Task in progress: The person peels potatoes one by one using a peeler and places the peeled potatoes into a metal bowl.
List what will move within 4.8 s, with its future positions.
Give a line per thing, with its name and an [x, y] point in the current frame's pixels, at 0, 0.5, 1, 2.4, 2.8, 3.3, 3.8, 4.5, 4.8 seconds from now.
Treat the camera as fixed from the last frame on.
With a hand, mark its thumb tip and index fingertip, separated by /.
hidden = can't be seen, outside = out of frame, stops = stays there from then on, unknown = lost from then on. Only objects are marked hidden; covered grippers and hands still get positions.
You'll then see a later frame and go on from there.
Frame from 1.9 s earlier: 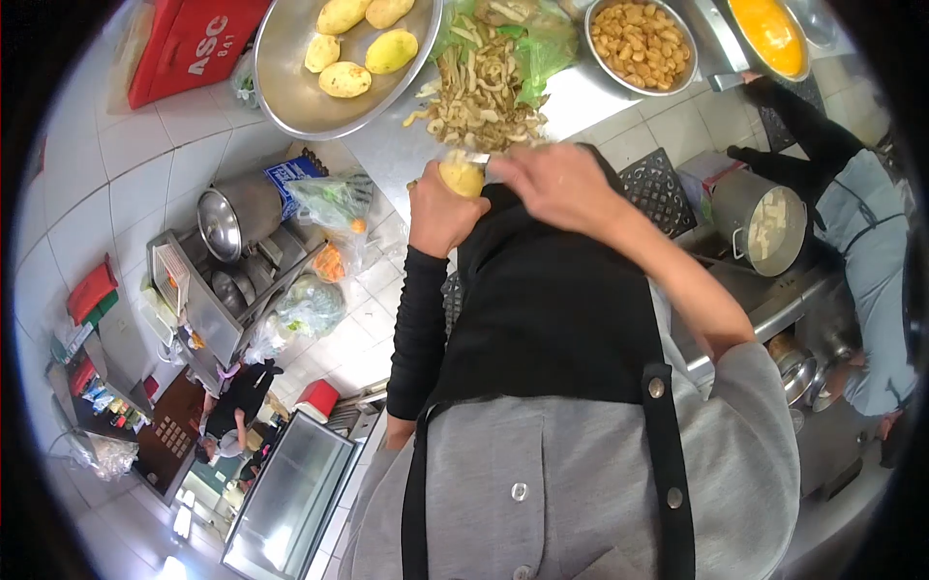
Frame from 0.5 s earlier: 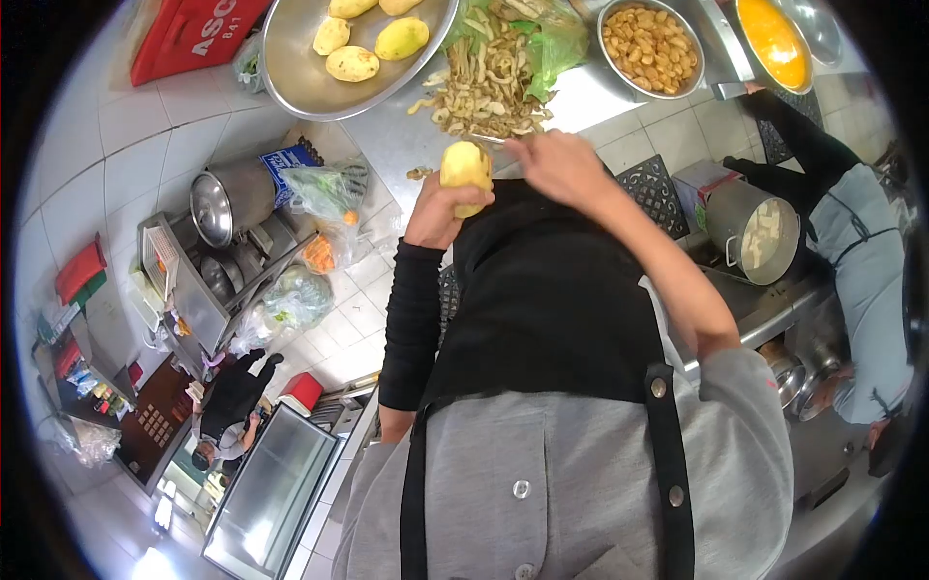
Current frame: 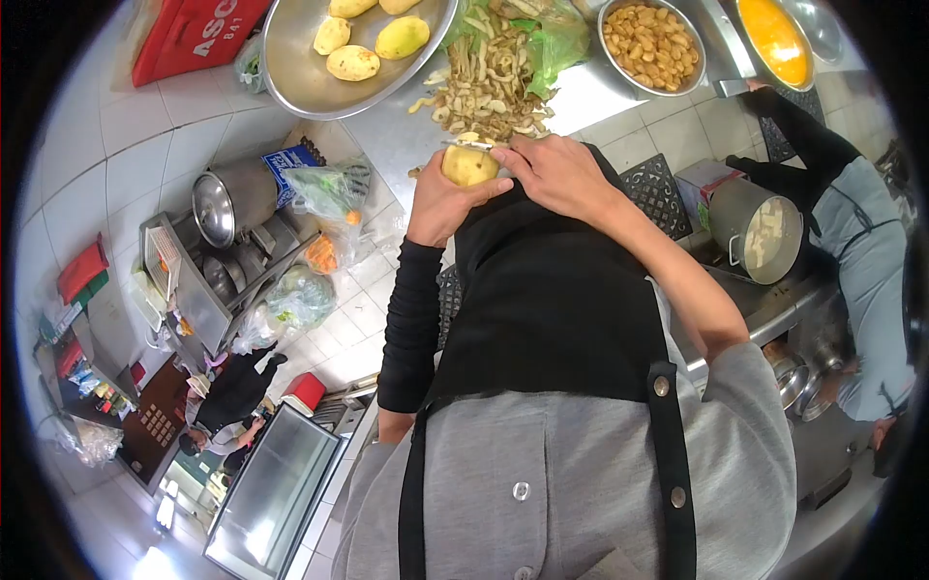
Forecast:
peeled yellow potato: [469, 165] [465, 172] [474, 166] [361, 71] [402, 50] stops
black-handled peeler: [493, 148] [503, 148] [501, 139] [557, 128] [605, 128] [650, 133] [651, 138] [644, 141] [635, 136]
left hand: [503, 184]/[477, 156] [493, 187]/[481, 170] [507, 191]/[467, 135] [360, 76]/[369, 69] [512, 51]/[513, 38] [554, 26]/[539, 12] [528, 30]/[535, 13] [527, 13]/outside [512, 26]/outside
right hand: [499, 154]/[525, 166] [509, 157]/[527, 163] [505, 142]/[527, 185] [560, 127]/[575, 152] [612, 131]/[618, 159] [639, 135]/[651, 156] [642, 141]/[652, 158] [638, 149]/[643, 151] [628, 145]/[635, 151]

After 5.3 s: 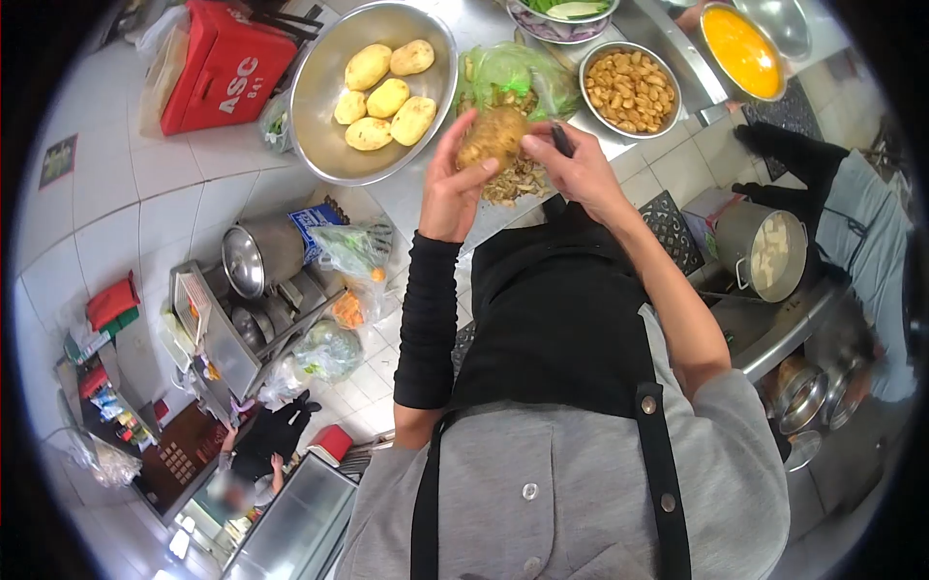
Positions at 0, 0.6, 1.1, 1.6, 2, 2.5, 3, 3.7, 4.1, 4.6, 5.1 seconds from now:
large brown potato: [492, 139] [464, 195] [478, 207] [460, 229] [466, 235] [468, 224] [470, 215] [474, 222] [477, 221] [473, 227] [468, 232]
black-handled peeler: [555, 129] [527, 165] [491, 222] [495, 197] [509, 188] [506, 193] [490, 208] [515, 183] [489, 233] [486, 225] [496, 206]
left hand: [491, 163]/[473, 112] [440, 184]/[470, 159] [449, 180]/[484, 180] [440, 202]/[465, 204] [447, 199]/[471, 204] [449, 196]/[476, 202] [448, 185]/[473, 187] [455, 191]/[483, 200] [458, 195]/[485, 197] [448, 201]/[477, 201] [443, 202]/[478, 197]
right hand: [526, 142]/[527, 146] [524, 173]/[539, 184] [498, 227]/[521, 227] [502, 201]/[526, 211] [511, 186]/[532, 192] [511, 194]/[536, 200] [499, 212]/[520, 216] [517, 186]/[540, 192] [496, 233]/[516, 235] [493, 226]/[518, 235] [500, 209]/[520, 219]

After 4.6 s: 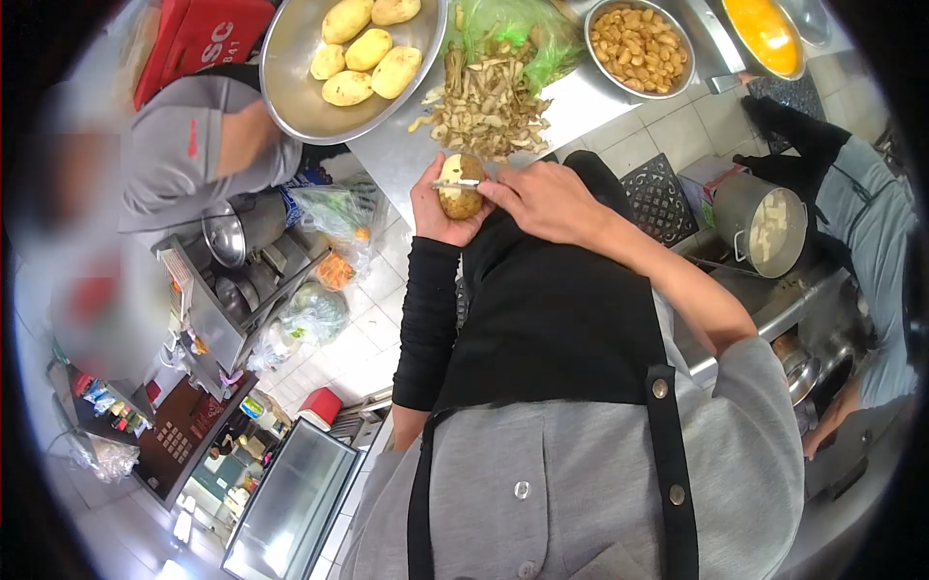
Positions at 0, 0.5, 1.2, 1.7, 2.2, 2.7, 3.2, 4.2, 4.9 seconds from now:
black-handled peeler: [478, 184] [489, 163] [483, 169] [483, 163] [473, 195] [483, 164] [489, 157] stops
left hand: [434, 157]/[467, 157] [429, 158]/[468, 153] [425, 163]/[464, 159] [433, 168]/[468, 164] [429, 170]/[461, 165] [424, 166]/[460, 166] [426, 170]/[455, 172] [444, 168]/[477, 175] [431, 157]/[464, 156]
right hand: [486, 186]/[512, 195] [494, 167]/[515, 177] [488, 172]/[511, 182] [494, 170]/[518, 177] [480, 199]/[506, 200] [491, 166]/[515, 178] [494, 165]/[516, 173] [497, 149]/[524, 163] [497, 156]/[515, 168]

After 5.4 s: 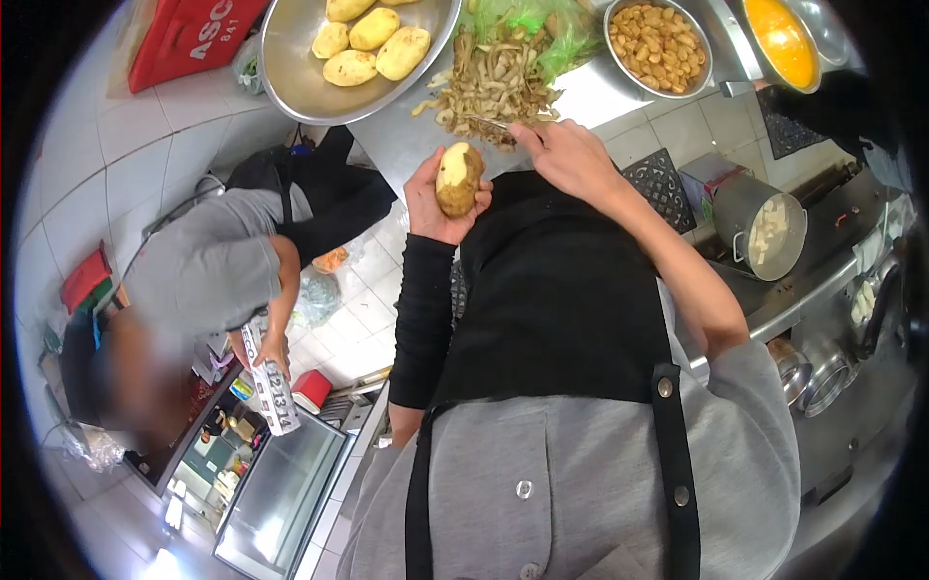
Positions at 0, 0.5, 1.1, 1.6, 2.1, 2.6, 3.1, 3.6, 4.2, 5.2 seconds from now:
large brown potato: [459, 180] [469, 164] [454, 164] [466, 175] [459, 161] [450, 136] [463, 158] [469, 168] [471, 168] [465, 176]
black-handled peeler: [511, 129] [298, 445] [463, 169] [518, 119] [473, 142] [472, 160] [475, 165] [484, 162] [485, 179] [494, 143]
left hand: [435, 149]/[471, 153] [442, 140]/[488, 130] [418, 139]/[464, 126] [438, 144]/[480, 149] [433, 149]/[465, 140] [407, 132]/[449, 101] [426, 122]/[472, 115] [441, 140]/[477, 133] [440, 137]/[482, 134] [476, 182]/[478, 153]
right hand: [514, 134]/[533, 156] [316, 529]/[326, 496] [477, 180]/[509, 179] [520, 116]/[544, 130] [477, 142]/[507, 155] [480, 164]/[508, 158] [485, 169]/[510, 162] [493, 167]/[516, 171] [494, 182]/[513, 174] [502, 149]/[522, 157]

